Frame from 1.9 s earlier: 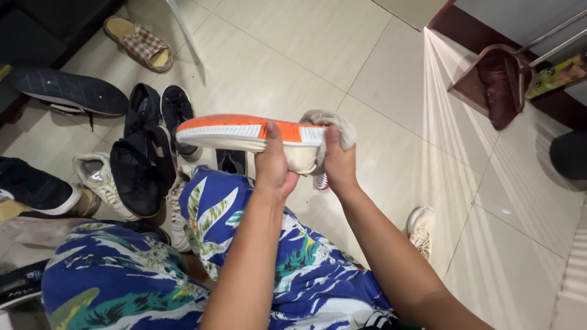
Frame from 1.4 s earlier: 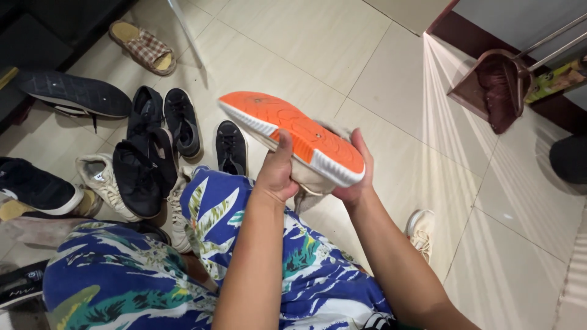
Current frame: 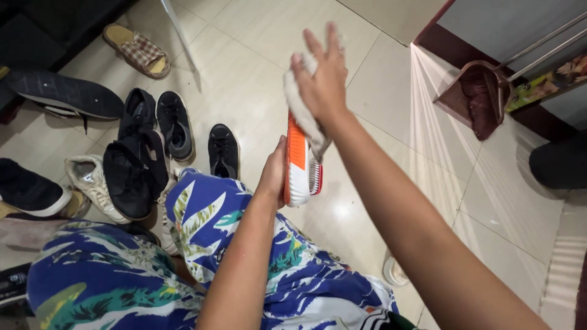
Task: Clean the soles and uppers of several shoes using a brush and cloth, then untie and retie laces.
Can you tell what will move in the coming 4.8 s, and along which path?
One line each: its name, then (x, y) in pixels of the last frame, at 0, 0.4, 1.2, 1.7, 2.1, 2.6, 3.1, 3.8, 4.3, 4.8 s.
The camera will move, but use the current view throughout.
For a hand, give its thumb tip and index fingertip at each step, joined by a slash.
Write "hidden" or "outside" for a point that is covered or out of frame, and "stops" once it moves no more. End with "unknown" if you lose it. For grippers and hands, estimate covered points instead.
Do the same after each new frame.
cream sneaker with orange and white sole: (298, 156) (294, 144) (308, 159) (319, 156) (320, 164) (324, 163) (337, 162) (316, 169) (309, 183) (313, 161)
grey cleaning cloth: (303, 103) (314, 121) (312, 97) (341, 93) (345, 126) (343, 102) (382, 106) (350, 112) (310, 127) (326, 90)
left hand: (283, 137)/(308, 139) (277, 135)/(300, 141) (295, 139)/(309, 149) (308, 150)/(321, 161) (307, 156)/(318, 159) (315, 159)/(321, 166) (320, 164)/(335, 167) (325, 183)/(319, 134) (315, 170)/(317, 137) (321, 173)/(307, 126)
right hand: (295, 62)/(306, 34) (332, 121)/(323, 134) (312, 92)/(320, 71) (344, 93)/(338, 83) (342, 141)/(343, 113) (346, 92)/(342, 86) (414, 95)/(387, 83) (366, 87)/(354, 90) (295, 148)/(296, 112) (321, 83)/(320, 75)

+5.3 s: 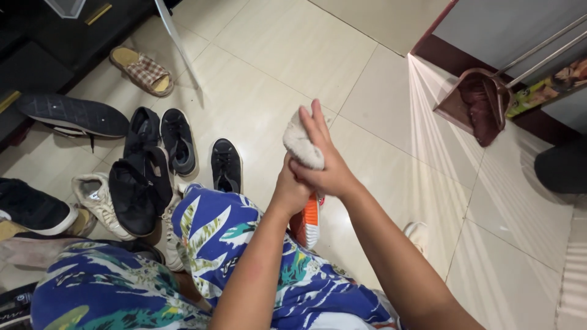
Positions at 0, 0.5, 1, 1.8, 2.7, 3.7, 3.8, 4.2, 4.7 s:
cream sneaker with orange and white sole: (309, 202) (309, 174) (304, 172) (317, 166) (327, 167) (334, 167) (321, 158) (315, 161) (321, 163)
grey cleaning cloth: (303, 140) (312, 105) (333, 138) (338, 116) (352, 130) (357, 134) (355, 137) (346, 125) (342, 121)
left hand: (316, 172)/(307, 143) (316, 178)/(304, 142) (312, 178)/(298, 143) (323, 185)/(300, 142) (331, 191)/(307, 138) (331, 193)/(312, 136) (329, 183)/(298, 129) (330, 188)/(299, 132) (328, 188)/(305, 136)
right hand: (292, 166)/(300, 110) (303, 101)/(305, 99) (340, 122)/(330, 102) (330, 103)/(329, 98) (343, 103)/(339, 108) (337, 101)/(333, 116) (352, 98)/(342, 106) (345, 126)/(340, 82) (336, 102)/(328, 98)

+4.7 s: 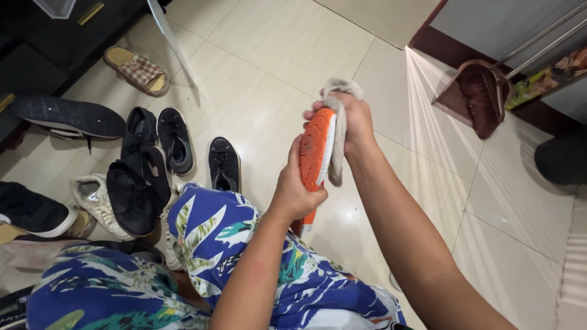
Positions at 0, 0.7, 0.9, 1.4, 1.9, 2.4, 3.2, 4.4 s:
cream sneaker with orange and white sole: (316, 160) (300, 192) (305, 171) (271, 152) (221, 162) (62, 207) (23, 282) (19, 208)
grey cleaning cloth: (338, 117) (297, 134) (316, 102) (340, 154) (276, 186) (262, 169) hidden (163, 255)
left hand: (323, 186)/(300, 133) (309, 166)/(297, 142) (313, 174)/(295, 142) (275, 153)/(277, 140) (225, 158)/(235, 151) (7, 215)/(35, 189) outside (4, 264)/(32, 227)
right hand: (331, 98)/(322, 94) (291, 140)/(287, 123) (316, 98)/(317, 84) (363, 138)/(343, 128) (282, 196)/(276, 172) (253, 158)/(256, 151) (74, 269)/(82, 242) (70, 235)/(47, 220)

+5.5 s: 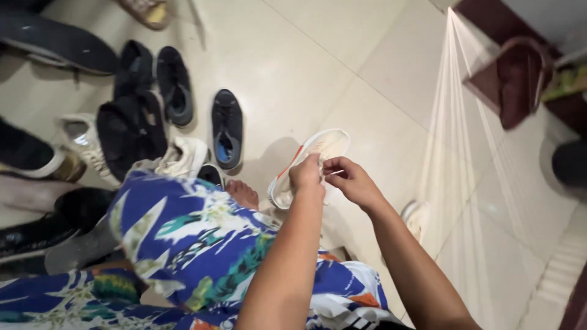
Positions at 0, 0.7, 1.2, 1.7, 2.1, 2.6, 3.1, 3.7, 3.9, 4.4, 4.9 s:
cream sneaker with orange and white sole: (310, 165) (372, 170) (365, 112) (47, 38) outside (27, 120) outside (59, 179) (99, 180) (113, 178) (91, 189)
cream sneaker with orange and white sole: (415, 220) (419, 229) (420, 194) (213, 132) (12, 234) stops
left hand: (315, 153)/(316, 157) (359, 174)/(358, 165) (332, 121)/(337, 112) outside outside outside/(7, 136) (9, 161)/(6, 152) (59, 161)/(37, 161) (98, 160)/(72, 137) (101, 151)/(115, 147) (53, 157)/(85, 162)
right hand: (329, 178)/(325, 166) (398, 241)/(394, 244) (403, 214)/(400, 203) (242, 147)/(240, 146) (85, 119)/(89, 99) (65, 159)/(56, 151) (115, 152)/(93, 146) (73, 77)/(12, 1) (41, 97)/(0, 61) (52, 99)/(57, 98) (81, 190)/(38, 189)

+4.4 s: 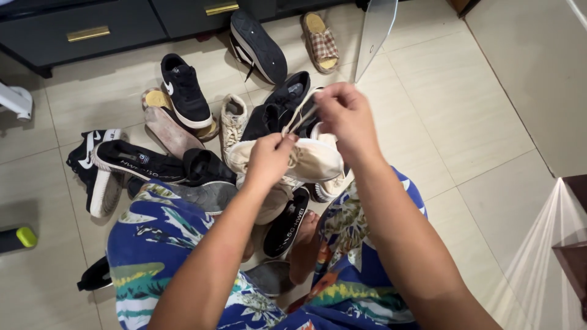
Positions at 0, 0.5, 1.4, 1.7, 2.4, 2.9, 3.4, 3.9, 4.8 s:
cream sneaker with orange and white sole: (292, 159) (280, 159) (281, 144) (276, 150) stops
left hand: (292, 137)/(296, 138) (265, 123)/(277, 137) (269, 135)/(262, 122) (272, 140)/(267, 125) (271, 139)/(275, 132) (269, 137)/(273, 132) (266, 131)/(270, 131) (268, 131)/(275, 129) (271, 132)/(276, 130)
right hand: (318, 96)/(318, 96) (289, 158)/(273, 142) (321, 106)/(324, 104) (305, 120)/(310, 118) (293, 126)/(296, 128) (292, 127)/(296, 128) (290, 130)/(292, 131) (289, 134)/(294, 132) (291, 134)/(293, 132)

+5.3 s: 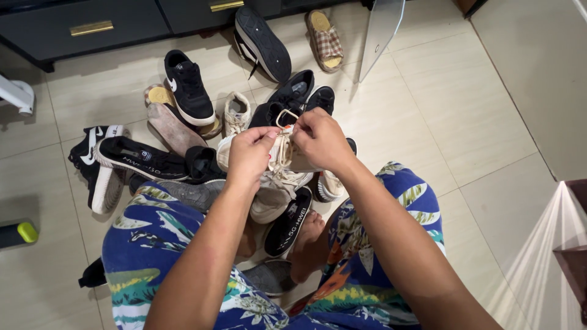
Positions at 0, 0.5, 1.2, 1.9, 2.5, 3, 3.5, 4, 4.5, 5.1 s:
cream sneaker with orange and white sole: (281, 152) (282, 154) (287, 157) (290, 160) (296, 168) (268, 111) (202, 90) (228, 82) (265, 105) (273, 108)
left hand: (274, 131)/(281, 129) (275, 131)/(282, 130) (272, 134)/(278, 129) (269, 128)/(280, 137) (252, 118)/(279, 127) (188, 132)/(232, 117) (145, 134)/(186, 100) (162, 127)/(210, 89) (252, 137)/(261, 93) (311, 169)/(279, 107)
right hand: (297, 133)/(299, 131) (295, 132)/(297, 131) (295, 134)/(298, 132) (301, 137)/(289, 121) (289, 150)/(290, 142) (258, 194)/(255, 191) (394, 168)/(398, 178) (289, 157)/(295, 137) (284, 125)/(290, 130) (294, 135)/(301, 123)

